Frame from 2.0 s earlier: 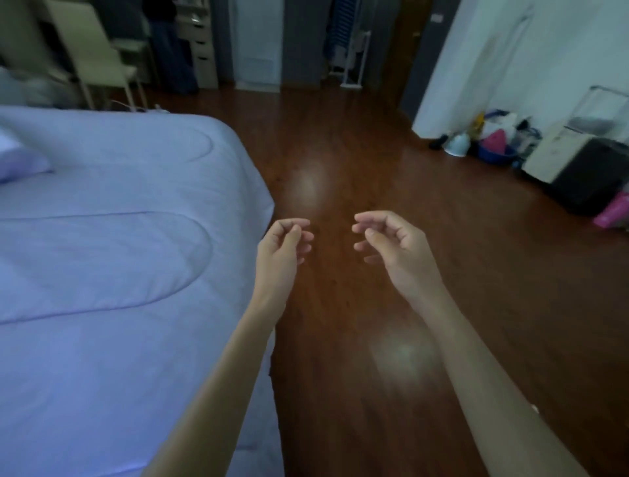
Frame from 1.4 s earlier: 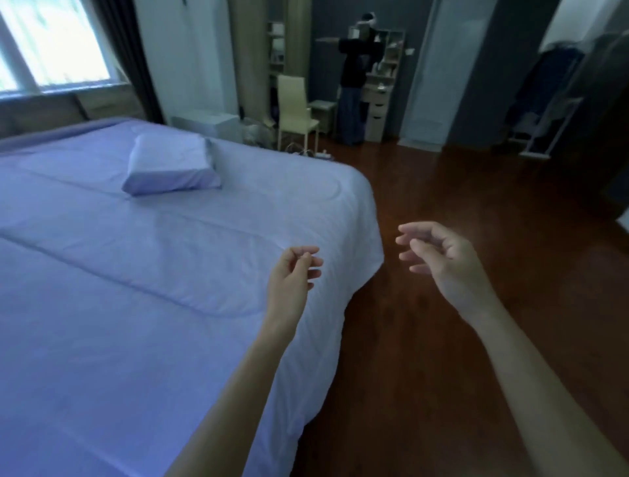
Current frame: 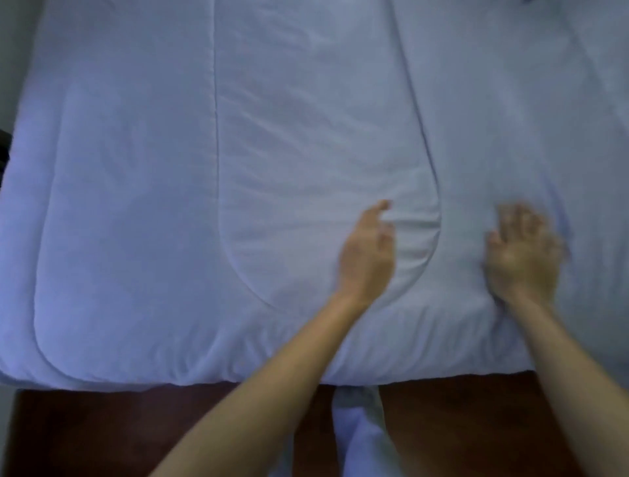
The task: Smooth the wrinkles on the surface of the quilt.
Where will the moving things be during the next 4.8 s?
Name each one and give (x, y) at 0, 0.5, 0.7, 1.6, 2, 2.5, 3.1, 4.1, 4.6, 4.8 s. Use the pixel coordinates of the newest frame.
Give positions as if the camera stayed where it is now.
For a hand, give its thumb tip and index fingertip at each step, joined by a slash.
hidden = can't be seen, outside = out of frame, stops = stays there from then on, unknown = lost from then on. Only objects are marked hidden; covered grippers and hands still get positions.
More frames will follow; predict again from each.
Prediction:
left hand: (391, 227)/(390, 211) (183, 287)/(164, 261) (84, 295)/(52, 288) (597, 201)/(570, 173) (462, 202)/(441, 177) outside (542, 232)/(508, 202) outside outside outside
right hand: (513, 241)/(527, 223) (452, 234)/(477, 219) (252, 314)/(245, 286) outside outside outside outside outside outside outside

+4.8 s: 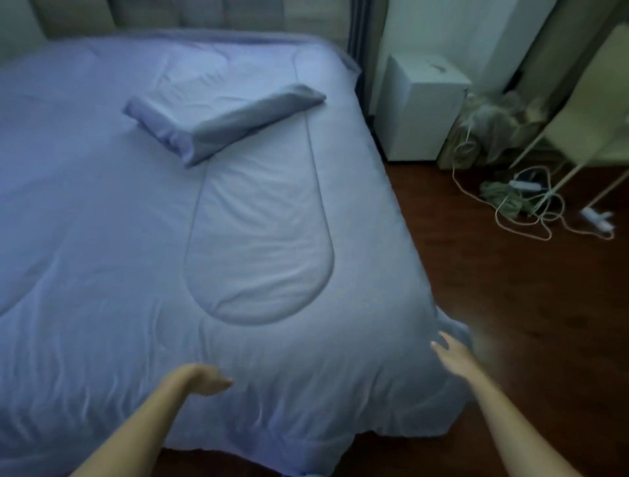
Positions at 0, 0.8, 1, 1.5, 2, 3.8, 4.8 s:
left hand: (239, 373)/(225, 377) outside outside outside (533, 70)/(551, 68) (347, 192)/(337, 203) (367, 192)/(367, 206)
right hand: (430, 339)/(436, 337) outside outside outside (587, 51)/(588, 44) (339, 159)/(323, 156) (354, 142)/(341, 145)

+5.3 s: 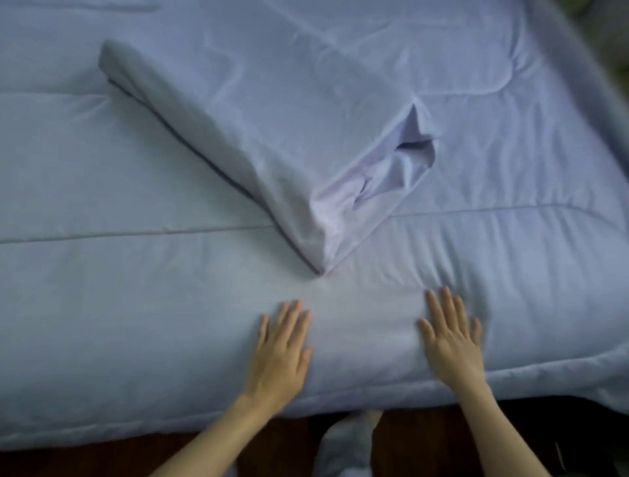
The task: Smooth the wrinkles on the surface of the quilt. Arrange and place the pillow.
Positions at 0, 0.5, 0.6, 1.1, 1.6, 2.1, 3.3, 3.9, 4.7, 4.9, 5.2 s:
lavender pillow: (275, 113) (275, 113) (275, 113) (275, 113) (275, 113) (275, 113) (275, 113) (288, 125) (281, 221) (273, 246) (282, 236)
left hand: (307, 349)/(304, 317) (427, 269)/(408, 245) (399, 275)/(378, 250) (388, 278)/(368, 252) (410, 262)/(391, 244) (538, 226)/(510, 205) (366, 185)/(370, 182) (305, 180)/(272, 202) (193, 333)/(175, 320) (180, 368)/(157, 353) (222, 302)/(176, 269)
right hand: (425, 321)/(435, 291) (552, 286)/(558, 276) (474, 257)/(475, 237) outside (451, 230)/(439, 210) outside (533, 161)/(517, 156) (382, 107)/(393, 97) (379, 312)/(388, 307) (368, 354)/(381, 350) (373, 344)/(396, 330)

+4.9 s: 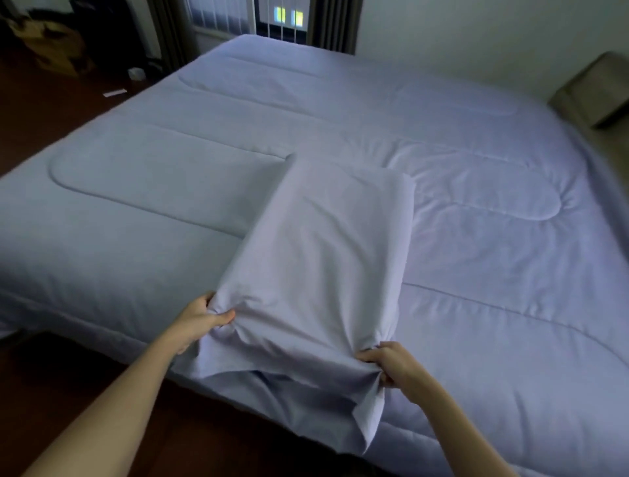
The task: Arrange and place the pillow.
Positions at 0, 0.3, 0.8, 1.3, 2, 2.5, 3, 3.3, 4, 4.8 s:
lavender pillow: (319, 273) (331, 267) (328, 274) stops
left hand: (239, 318)/(227, 307) (280, 285)/(261, 258) (241, 268)/(230, 253) (333, 248)/(337, 235) (326, 219)/(338, 211) (303, 172)/(299, 160) (279, 207)/(266, 204) (252, 262)/(237, 266) (257, 304)/(246, 285) (228, 311)/(224, 287)
right hand: (360, 362)/(371, 362) (366, 353)/(387, 355) (323, 264)/(327, 248) (403, 240)/(413, 236) (395, 193)/(406, 190) (336, 192)/(335, 180) (379, 236)/(401, 229) (379, 319)/(393, 312) (377, 304)/(385, 283) (303, 275)/(295, 256)

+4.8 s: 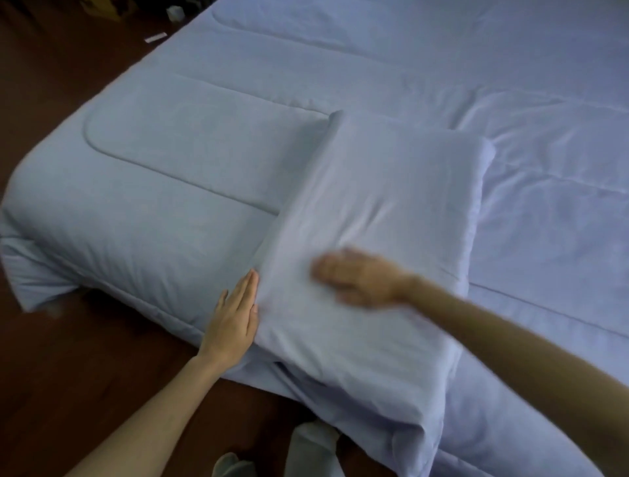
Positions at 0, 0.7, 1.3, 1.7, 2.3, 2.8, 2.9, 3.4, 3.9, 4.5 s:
lavender pillow: (374, 258) (374, 258) (374, 258) (367, 263) (369, 265) (566, 297) outside outside outside outside
left hand: (254, 306)/(252, 276) (315, 273)/(322, 251) (259, 281)/(252, 274) (299, 238)/(277, 234) (303, 230)/(290, 239) (474, 243)/(457, 259) (567, 260)/(538, 274) outside outside outside
right hand: (342, 275)/(333, 245) (343, 350)/(327, 321) (401, 407)/(398, 401) (433, 273)/(455, 285) (438, 261)/(443, 276) outside outside unknown

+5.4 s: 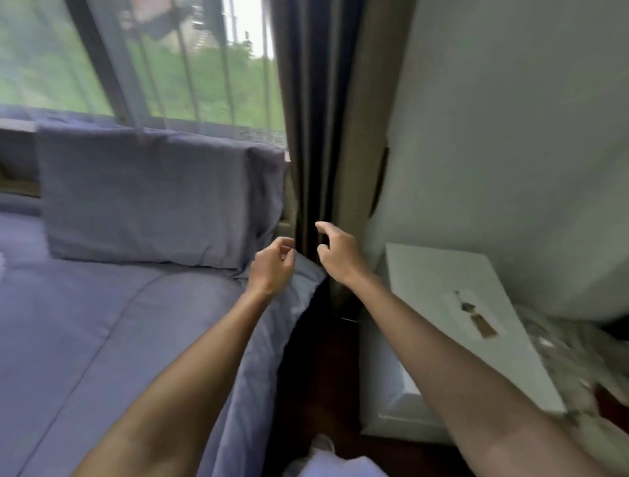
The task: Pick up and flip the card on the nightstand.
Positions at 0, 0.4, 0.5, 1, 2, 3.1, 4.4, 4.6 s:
white illustrated card: (475, 316) (475, 316) (475, 316) (475, 316) (475, 310) (481, 166) (526, 182) (512, 203)
left hand: (298, 252)/(300, 244) (420, 296)/(424, 292) (441, 303)/(447, 301) (473, 325)/(464, 318) (482, 327)/(469, 324) (468, 171)/(465, 170) (559, 205)/(548, 181) (518, 217)/(497, 202)
right hand: (331, 249)/(324, 227) (475, 310)/(467, 291) (498, 325)/(487, 309) (511, 329)/(506, 319) (501, 322)/(498, 315) (492, 209)/(490, 169) (561, 165)/(555, 166) (553, 189)/(546, 184)

